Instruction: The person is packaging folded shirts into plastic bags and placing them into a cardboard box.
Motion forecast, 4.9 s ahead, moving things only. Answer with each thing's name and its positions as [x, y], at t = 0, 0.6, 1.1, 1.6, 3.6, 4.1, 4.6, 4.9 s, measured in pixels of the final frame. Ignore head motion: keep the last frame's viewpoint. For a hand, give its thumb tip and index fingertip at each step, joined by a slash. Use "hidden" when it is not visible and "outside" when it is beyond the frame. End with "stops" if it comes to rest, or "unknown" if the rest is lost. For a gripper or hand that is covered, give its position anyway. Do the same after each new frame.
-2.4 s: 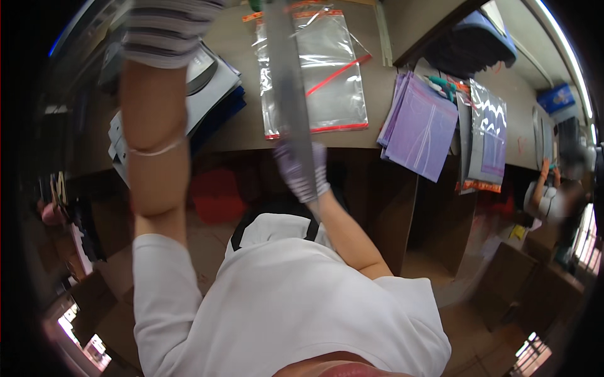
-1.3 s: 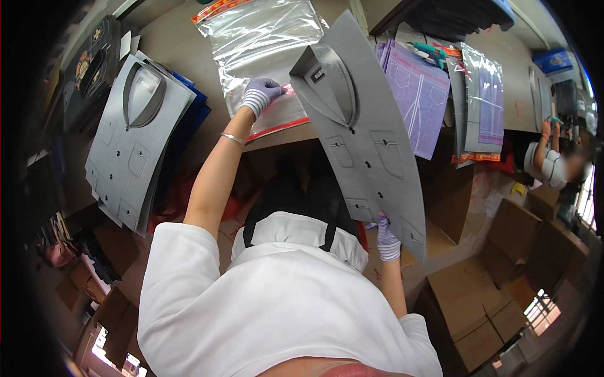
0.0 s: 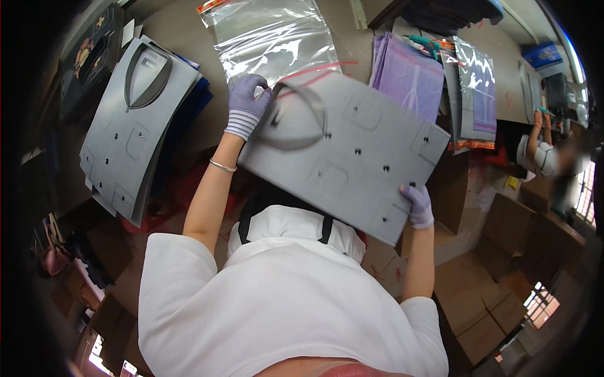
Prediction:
gray folded paper shirt: [344, 151] [350, 131] [348, 132] [315, 115] [317, 74] [302, 33] [304, 60] [304, 60]
clear plastic bag with orange header: [274, 40] [277, 47] [278, 55] [286, 50] [318, 74] [302, 38] [294, 63] [289, 66]
purple folded paper trousers: [412, 83] [412, 83] [412, 83] [412, 83] [412, 83] [412, 83] [412, 83] [416, 100]
left hand: [267, 90]/[263, 86] [250, 107]/[246, 105] [257, 118]/[256, 113] [258, 86]/[256, 87] [293, 151]/[304, 147] [268, 82]/[266, 69] [289, 109]/[284, 104] [300, 96]/[300, 89]
right hand: [402, 193]/[404, 186] [397, 182]/[397, 168] [379, 186]/[376, 180] [359, 135]/[360, 137] [361, 132]/[356, 135] [372, 86]/[352, 62] [396, 132]/[390, 141] [404, 142]/[398, 144]

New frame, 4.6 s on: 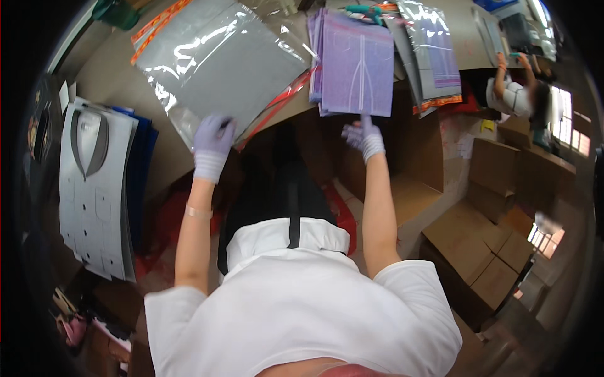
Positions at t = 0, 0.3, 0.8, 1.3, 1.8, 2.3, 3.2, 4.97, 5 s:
gray folded paper shirt: [226, 75] [226, 75] [226, 75] [241, 91] [233, 93] [212, 104] [217, 72] [428, 55] [428, 55]
clear plastic bag with orange header: [226, 75] [226, 78] [230, 68] [243, 88] [236, 91] [215, 102] [219, 71] [427, 53] [427, 53]
purple folded paper trousers: [358, 68] [363, 77] [293, 139] [232, 78] [224, 76] [211, 85] [214, 59] hidden hidden
gray folded paper shirt: [96, 184] [96, 184] [96, 184] [96, 184] [96, 184] [96, 184] [96, 184] [331, 87] [340, 91]
left hand: [234, 124]/[228, 121] [245, 104]/[243, 98] [255, 91]/[253, 87] [256, 115]/[255, 109] [210, 160]/[221, 161] [199, 165]/[204, 163] [163, 152]/[176, 134] [239, 110]/[244, 98] [248, 126]/[249, 117]
right hand: [353, 114]/[349, 123] [364, 122]/[359, 124] [306, 177]/[302, 184] [258, 119]/[251, 115] [240, 157]/[236, 150] [347, 124]/[351, 120] [260, 69]/[267, 63] [327, 143]/[329, 133] [348, 147]/[347, 137]

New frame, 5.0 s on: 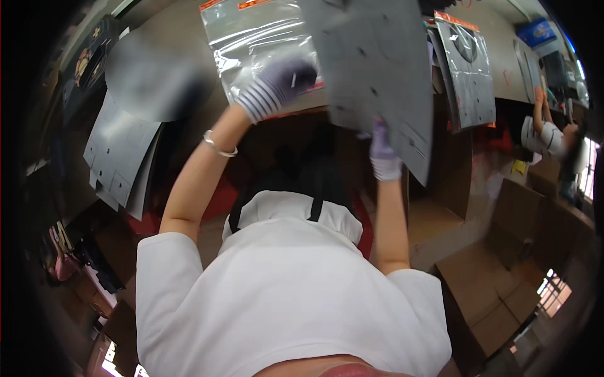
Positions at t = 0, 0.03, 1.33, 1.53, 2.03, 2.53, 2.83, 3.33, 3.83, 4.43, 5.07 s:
gray folded paper shirt: [376, 75] [383, 79] [329, 160] [334, 144] [338, 133] [342, 129] [321, 118] [319, 108] [316, 114] [318, 134] [365, 92]
clear plastic bag with orange header: [262, 52] [262, 52] [276, 45] [273, 43] [271, 49] [283, 57] [288, 54] [297, 59] [295, 61] [311, 86] [357, 87]
left hand: [295, 71]/[301, 63] [297, 95]/[300, 87] [273, 74]/[272, 71] [266, 85]/[266, 78] [245, 94]/[243, 90] [263, 107]/[262, 101] [261, 86]/[263, 87] [262, 93]/[261, 94] [264, 92]/[259, 98] [266, 148]/[267, 150] [280, 212]/[283, 207]
right hand: [364, 126]/[368, 118] [383, 135]/[384, 127] [396, 190]/[394, 182] [381, 182]/[381, 170] [382, 183]/[386, 169] [368, 177]/[366, 172] [345, 177]/[343, 183] [369, 78]/[370, 74] [357, 61]/[362, 55] [371, 128]/[372, 119] [390, 177]/[383, 162]

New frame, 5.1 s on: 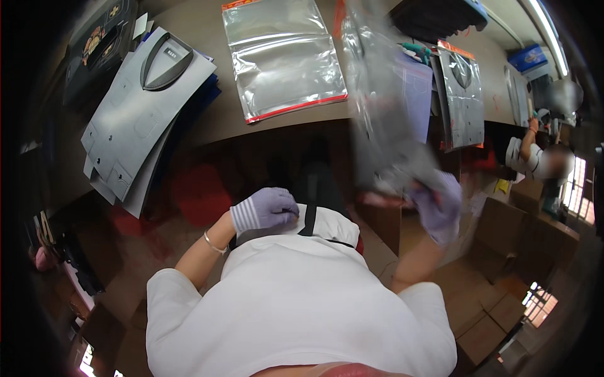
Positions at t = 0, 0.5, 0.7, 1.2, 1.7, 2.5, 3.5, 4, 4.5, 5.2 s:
gray folded paper shirt: [387, 108] [308, 64] [308, 64] [308, 64] [305, 75] [309, 82] [261, 93] [249, 79] [293, 44] [470, 103]
clear plastic bag with orange header: [387, 104] [304, 67] [311, 66] [327, 57] [309, 72] [304, 80] [257, 92] [245, 77] [295, 39] [471, 102]
purple folded paper trousers: [418, 94] [418, 94] [410, 97] [394, 126] [310, 67] [299, 74] [254, 84] [247, 74] [283, 47] [482, 101]
left hand: [293, 219]/[296, 213] [296, 109]/[295, 102] [304, 97]/[304, 90] [326, 82]/[324, 82] [302, 99]/[302, 97] [254, 135]/[259, 138] [237, 146]/[235, 144] [203, 135]/[224, 117] [201, 132]/[211, 118] [223, 117]/[220, 109]
right hand: [413, 185]/[406, 172] [377, 136]/[369, 146] [400, 130]/[392, 140] [375, 183]/[369, 187] [325, 114]/[321, 112] [330, 137]/[332, 137] [439, 190]/[443, 188] [283, 122]/[276, 122] [315, 58]/[318, 52] [462, 81]/[462, 82]

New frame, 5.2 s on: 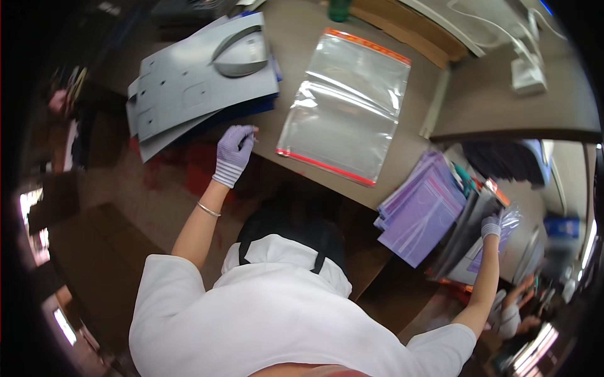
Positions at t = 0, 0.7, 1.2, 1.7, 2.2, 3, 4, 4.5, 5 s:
gray folded paper shirt: [203, 77] [192, 103] [404, 201] [423, 237] [348, 227] [325, 226] [326, 230] [330, 225] [335, 226]
clear plastic bag with orange header: [346, 106] [346, 106] [346, 106] [342, 107] [341, 91] [342, 103] [343, 104] [336, 117] [340, 115]
left hand: [251, 137]/[252, 128] [237, 21]/[242, 7] [457, 129]/[468, 40] [318, 145]/[318, 144] [330, 113]/[330, 112] [302, 127]/[305, 117] [333, 128]/[338, 112] [286, 130]/[289, 115] [285, 139]/[284, 130]
right hand: [486, 215]/[486, 215] [296, 198]/[312, 170] [390, 215]/[405, 208] [382, 292]/[390, 286] [338, 286]/[341, 279] [337, 277]/[343, 266] [343, 278]/[352, 268] stops

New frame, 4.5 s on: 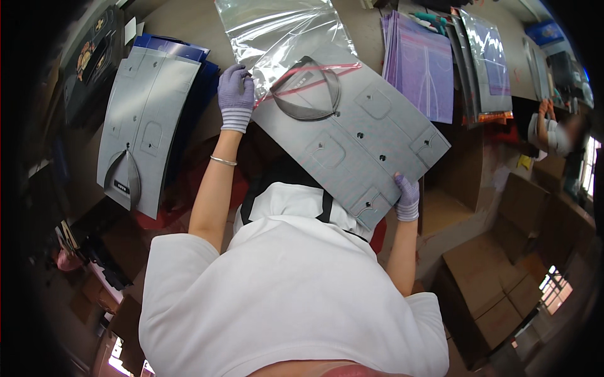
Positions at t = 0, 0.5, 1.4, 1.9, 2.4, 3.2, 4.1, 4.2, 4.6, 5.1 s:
gray folded paper shirt: [354, 132] [360, 130] [333, 115] [326, 103] [333, 110] [322, 102] [311, 40] [311, 40] [311, 40] [344, 56]
clear plastic bag with orange header: [288, 42] [289, 40] [289, 35] [291, 36] [296, 33] [320, 99] [322, 39] [322, 39] [331, 34] [362, 54]
purple folded paper trousers: [426, 71] [426, 71] [426, 71] [426, 71] [426, 71] [426, 71] [421, 70] [430, 75] [450, 121] [332, 36]
left hand: [253, 81]/[246, 68] [259, 91]/[252, 85] [258, 78]/[263, 80] [260, 79]/[261, 81] [270, 68]/[266, 70] [295, 182]/[295, 182] [318, 93]/[315, 88] [331, 86]/[328, 79] [327, 61]/[325, 62] [355, 87]/[354, 82]
right hand: [400, 176]/[399, 163] [399, 179]/[403, 164] [345, 174]/[341, 178] [357, 43]/[360, 40] [368, 40]/[367, 40] [390, 169]/[380, 164] [412, 112]/[403, 119] [424, 110]/[414, 118] [429, 166]/[421, 172] [341, 81]/[337, 77]

